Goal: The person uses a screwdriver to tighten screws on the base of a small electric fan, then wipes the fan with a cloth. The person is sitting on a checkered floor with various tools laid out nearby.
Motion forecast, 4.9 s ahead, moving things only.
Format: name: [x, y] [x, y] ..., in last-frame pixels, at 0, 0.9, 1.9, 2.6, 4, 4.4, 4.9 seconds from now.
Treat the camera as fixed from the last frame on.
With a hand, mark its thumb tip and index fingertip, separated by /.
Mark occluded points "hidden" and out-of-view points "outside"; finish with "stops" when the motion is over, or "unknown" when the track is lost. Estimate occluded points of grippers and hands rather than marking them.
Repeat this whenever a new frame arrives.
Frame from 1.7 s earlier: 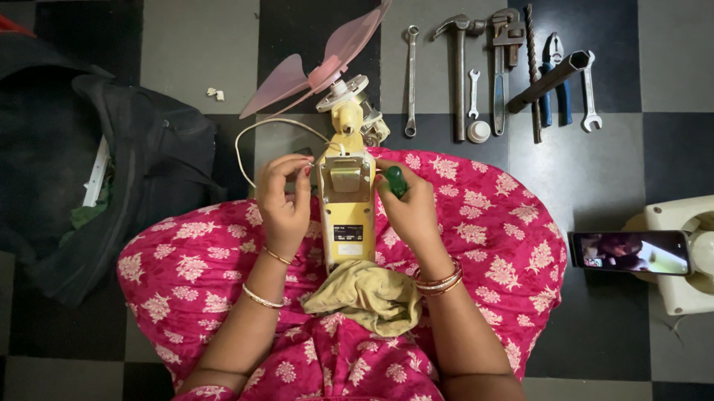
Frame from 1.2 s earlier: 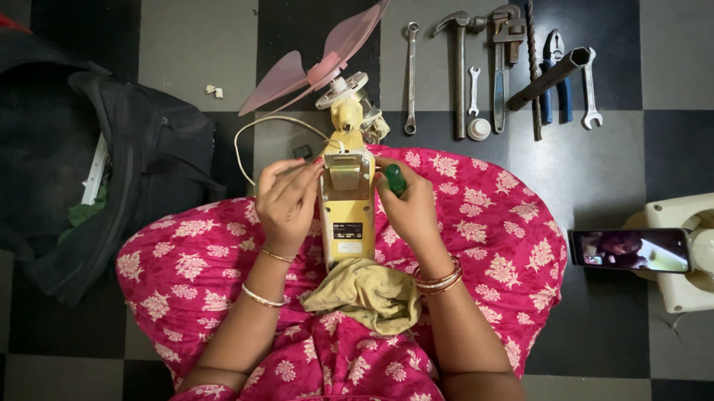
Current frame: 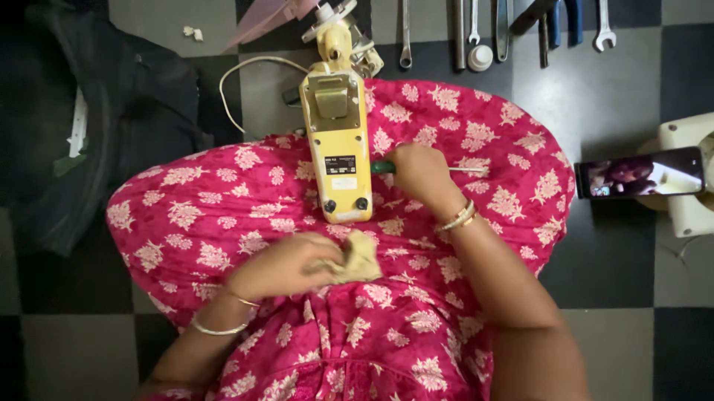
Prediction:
green-handled screwdriver: [424, 168] [426, 163] [386, 121] [372, 147] [379, 132] [392, 122] [391, 121]
pale yellow cloth: [353, 260] [239, 90] stops
left hand: [330, 270]/[338, 266] [197, 82]/[182, 57] [333, 134]/[338, 121] [339, 143]/[332, 135] [351, 130]/[324, 101] stops
right hand: [392, 177]/[392, 170] [391, 170]/[392, 161] [353, 130]/[360, 120] [362, 156]/[358, 141] [374, 136]/[373, 118] [375, 127]/[375, 124] [373, 125]/[377, 118]

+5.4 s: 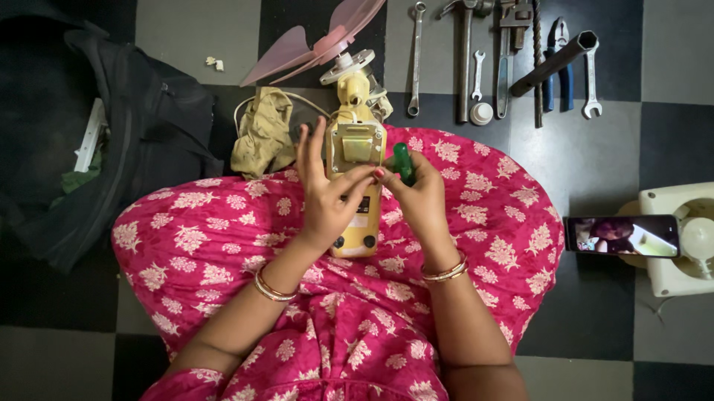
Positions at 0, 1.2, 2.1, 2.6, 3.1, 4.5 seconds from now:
green-handled screwdriver: [403, 164] [477, 199] [425, 223] [419, 219] [409, 215] [407, 213]
left hand: [370, 178]/[374, 168] [372, 178]/[370, 171] [378, 177]/[375, 171] [377, 178]/[378, 173] [379, 182]/[379, 171] [375, 183]/[365, 152]
right hand: [381, 171]/[387, 165] [458, 183]/[445, 178] [425, 238]/[443, 234] [416, 235]/[434, 226] [425, 263]/[419, 243] [428, 253]/[416, 221]

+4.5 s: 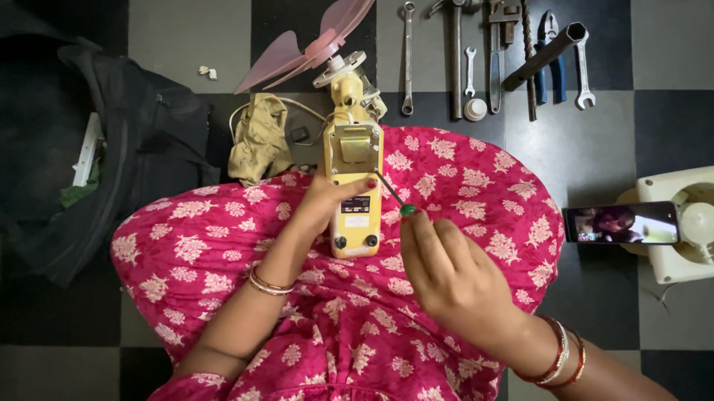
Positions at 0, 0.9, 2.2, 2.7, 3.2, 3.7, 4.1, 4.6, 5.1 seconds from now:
small yellow fan with pink blades: [354, 137] [357, 143] [354, 133] [354, 133] [355, 132] [359, 131] [364, 134] [371, 133] [363, 132]
green-handled screwdriver: [406, 208] [413, 204] [409, 199] [398, 206] [434, 204] [406, 206] [410, 195] [437, 185] [439, 207]
left hand: [373, 182]/[362, 153] [376, 187]/[368, 163] [372, 178]/[368, 160] [371, 178]/[368, 160] [372, 178]/[368, 156] [376, 177]/[371, 153] [382, 181]/[372, 151] [392, 178]/[390, 162] [383, 176]/[374, 148]
right hand: [428, 248]/[415, 216] [437, 235]/[432, 204] [432, 222]/[435, 218] [418, 226]/[412, 207] [438, 212]/[454, 205] [419, 217]/[423, 206] [434, 217]/[438, 218] [444, 189]/[475, 215] [435, 216]/[452, 200]

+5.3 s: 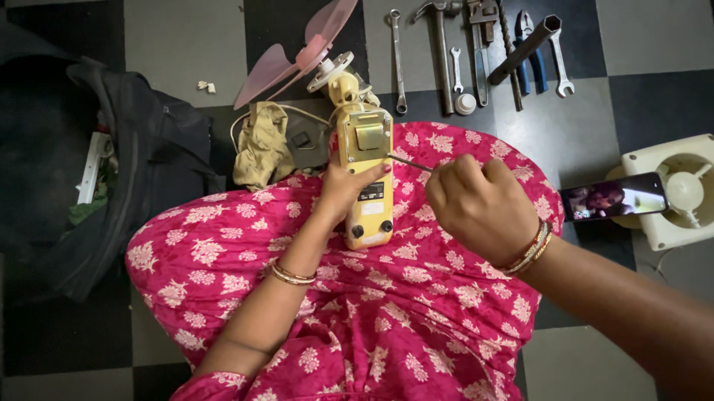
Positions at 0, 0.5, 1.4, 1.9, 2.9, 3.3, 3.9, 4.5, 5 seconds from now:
small yellow fan with pink blades: [363, 126] [362, 124] [364, 123] [362, 124] [370, 122] [371, 121] [373, 122] [376, 124] [383, 123]
green-handled screwdriver: [430, 170] [433, 178] [442, 187] [433, 194] [395, 186] [399, 185] [398, 183] [395, 178] [415, 170]
left hand: [384, 167]/[375, 145] [386, 167]/[376, 147] [386, 168]/[378, 145] [382, 171]/[375, 145] [393, 173]/[384, 147] [395, 174]/[388, 152] [399, 175]/[390, 151] [399, 175]/[390, 150] [404, 178]/[373, 150]
right hand: [454, 193]/[447, 176] [462, 194]/[456, 175] [446, 180]/[446, 206] [436, 210]/[441, 195] [404, 212]/[404, 200] [409, 209]/[408, 199] [409, 210]/[405, 195] [418, 199]/[416, 176] [420, 184]/[441, 188]

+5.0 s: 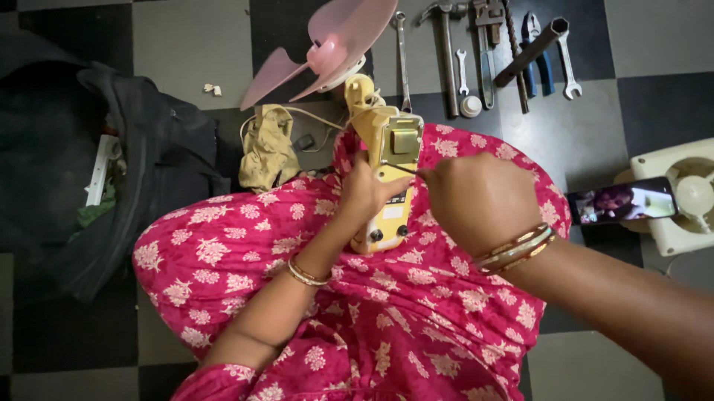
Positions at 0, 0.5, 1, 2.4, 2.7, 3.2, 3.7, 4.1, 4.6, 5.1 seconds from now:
small yellow fan with pink blades: [386, 129] [385, 130] [385, 132] [369, 132] [368, 134] [370, 134] [374, 131] [375, 122] [377, 120] [382, 124]
green-handled screwdriver: [415, 173] [419, 180] [411, 178] [453, 162] [452, 160] [438, 151] [428, 154] [425, 138] [440, 138] [437, 141]
left hand: [406, 183]/[376, 156] [406, 183]/[386, 153] [404, 185]/[385, 154] [373, 164]/[365, 143] [372, 165]/[365, 145] [378, 166]/[370, 147] [385, 164]/[369, 141] [390, 165]/[377, 150] [400, 163]/[362, 132] [396, 162]/[372, 139]
right hand: [420, 186]/[441, 191] [442, 193]/[451, 174] [415, 179]/[445, 199] [457, 178]/[460, 164] [454, 176]/[456, 166] [450, 171]/[445, 157] [435, 184]/[446, 166] [443, 162]/[454, 152] [460, 154]/[463, 160] [449, 154]/[459, 162]

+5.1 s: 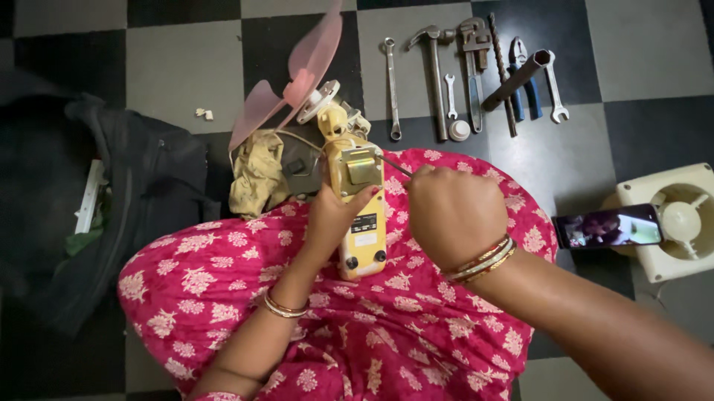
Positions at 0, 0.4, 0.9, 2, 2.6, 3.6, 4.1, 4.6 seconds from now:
small yellow fan with pink blades: [353, 159] [339, 156] [335, 151] [335, 151] [335, 151] [334, 156] [330, 156] [329, 160]
green-handled screwdriver: [408, 175] [432, 114] [416, 120] [411, 131] stops
pale yellow cloth: [258, 174] [258, 174] [258, 159] [285, 201] [305, 215] [352, 149] [333, 158] [351, 171]
left hand: [374, 190]/[351, 165] [351, 205]/[335, 175] [276, 178]/[263, 163] [269, 187]/[252, 164] [289, 214]/[291, 199] [316, 181]/[320, 171] [306, 181]/[332, 170] [299, 179]/[339, 170]
right hand: [421, 187]/[431, 194] [434, 121]/[434, 114] [422, 128]/[426, 121] [280, 217]/[272, 193] [321, 195]/[312, 175] [341, 170]/[342, 156] [330, 200]/[311, 169] [372, 201]/[337, 177]

